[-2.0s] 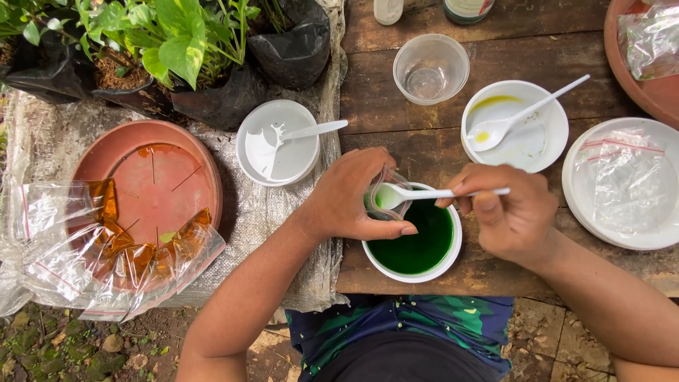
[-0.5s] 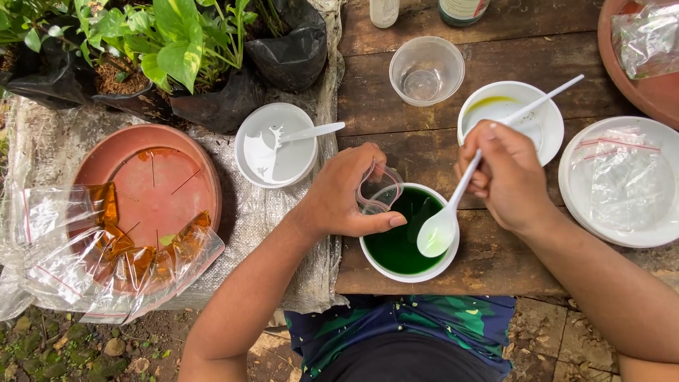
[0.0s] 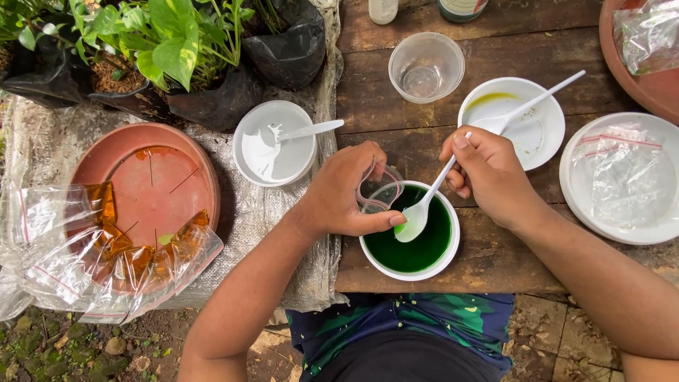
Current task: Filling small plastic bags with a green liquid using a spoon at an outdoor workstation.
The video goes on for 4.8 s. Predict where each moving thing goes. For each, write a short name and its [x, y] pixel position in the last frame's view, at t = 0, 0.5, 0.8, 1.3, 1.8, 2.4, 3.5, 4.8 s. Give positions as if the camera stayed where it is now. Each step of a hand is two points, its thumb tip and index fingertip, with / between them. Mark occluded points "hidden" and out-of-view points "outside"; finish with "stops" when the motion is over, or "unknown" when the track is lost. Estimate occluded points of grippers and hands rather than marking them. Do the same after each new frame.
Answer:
white plastic spoon with green residue: [431, 192] [426, 188] [425, 183] [424, 180] [461, 155] [453, 158] [442, 165] [428, 188]
right hand: [456, 136]/[440, 160] [459, 135]/[439, 155] [460, 135]/[439, 154] [464, 133]/[443, 149] [528, 98]/[505, 121] [538, 121]/[509, 134] [528, 140]/[489, 148] [457, 136]/[436, 159]

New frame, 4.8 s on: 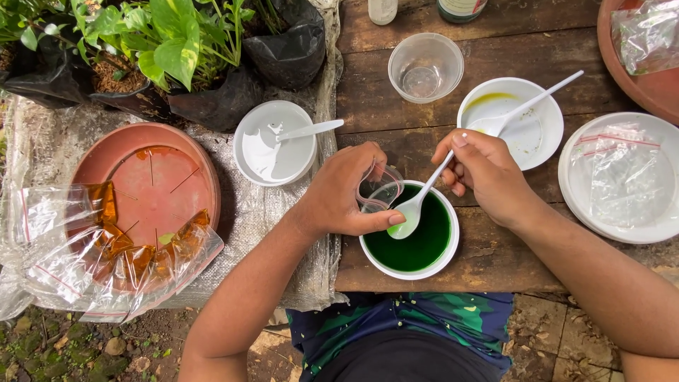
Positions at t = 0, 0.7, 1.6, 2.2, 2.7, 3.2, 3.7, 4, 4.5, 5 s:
white plastic spoon with green residue: [426, 188] [423, 181] [477, 163] [429, 180] [459, 152] [460, 190] [433, 194] [429, 191] [424, 187] [433, 189]
right hand: [455, 136]/[434, 158] [457, 134]/[434, 155] [553, 99]/[522, 125] [496, 181]/[460, 173] [549, 115]/[513, 128] [492, 117]/[473, 147] [451, 138]/[438, 164] [452, 137]/[436, 162] [456, 135]/[434, 159] [467, 133]/[445, 155]

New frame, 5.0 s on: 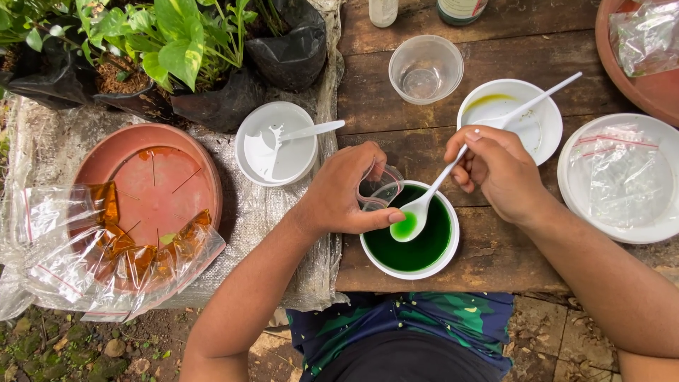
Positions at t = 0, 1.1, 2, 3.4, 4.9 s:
white plastic spoon with green residue: [433, 189] [444, 160] [415, 194] [423, 187] [473, 156]
right hand: [467, 134]/[445, 155] [524, 129]/[485, 139] [483, 203]/[435, 205] [458, 137]/[437, 156] [556, 110]/[524, 129]

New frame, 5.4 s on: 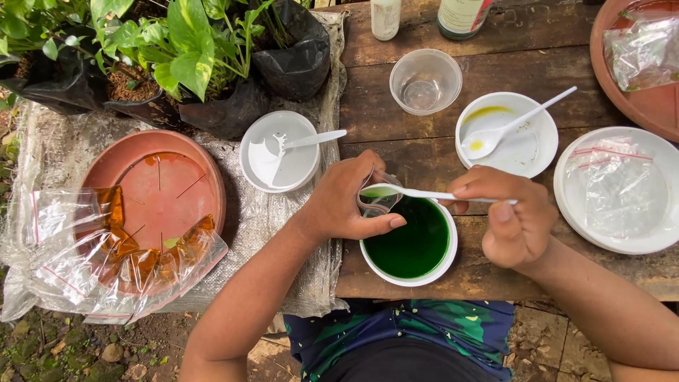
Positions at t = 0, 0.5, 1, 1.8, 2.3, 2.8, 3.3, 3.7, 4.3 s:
white plastic spoon with green residue: [426, 194] [469, 163] [436, 195] [429, 196] [433, 191] [427, 193] [424, 194] [426, 195] [432, 194]
small clear zip bag: [380, 194] [371, 194] [366, 193] [373, 195] stops
left hand: [401, 219]/[377, 182] [394, 217]/[367, 183] [396, 223]/[360, 178] [400, 218]/[369, 182] stops
right hand: [493, 203]/[458, 192] [553, 126]/[517, 140] [473, 143]/[458, 166] [462, 152]/[442, 175] [476, 146]/[454, 171] [466, 149]/[446, 171] [459, 151]/[439, 171] [457, 153]/[438, 174] [469, 148]/[447, 169]

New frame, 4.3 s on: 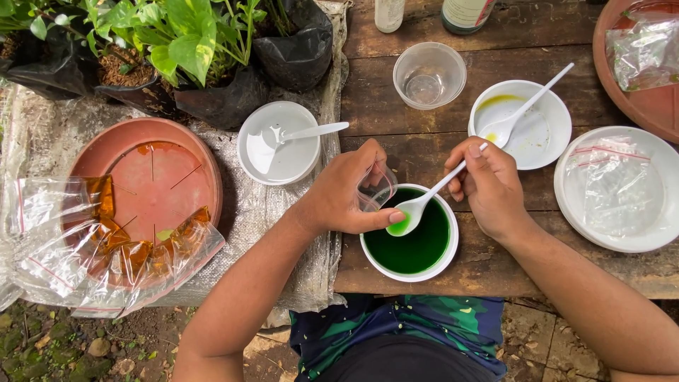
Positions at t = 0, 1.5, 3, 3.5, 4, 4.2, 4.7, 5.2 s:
white plastic spoon with green residue: [434, 190] [429, 193] [433, 190] [432, 187] [432, 186] [431, 187] [445, 185] [473, 179]
left hand: [404, 217]/[376, 176] [410, 219]/[388, 188] [407, 213]/[383, 183] [408, 213]/[383, 183] [409, 212]/[384, 183] [409, 211]/[383, 183] [409, 212]/[383, 181] [409, 217]/[382, 188]
right hand: [473, 144]/[450, 165] [479, 197]/[454, 190] [472, 147]/[452, 165] [473, 146]/[452, 162] [472, 147]/[451, 164] [471, 148]/[450, 164] [496, 137]/[472, 157] [538, 138]/[518, 156]

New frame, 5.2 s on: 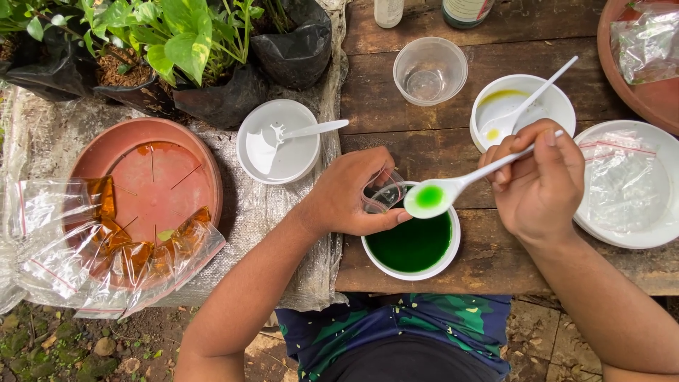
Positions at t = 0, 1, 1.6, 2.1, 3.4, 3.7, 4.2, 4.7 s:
white plastic spoon with green residue: [473, 176] [435, 189] [463, 177] [436, 185] [441, 186] [472, 180] [473, 173] [433, 185]
right hand: [540, 133]/[519, 152] [504, 177]/[470, 176] [521, 129]/[497, 151] [475, 145]/[454, 162] [485, 139]/[463, 158] [532, 128]/[508, 154] [550, 133]/[521, 151] [496, 181]/[468, 179]

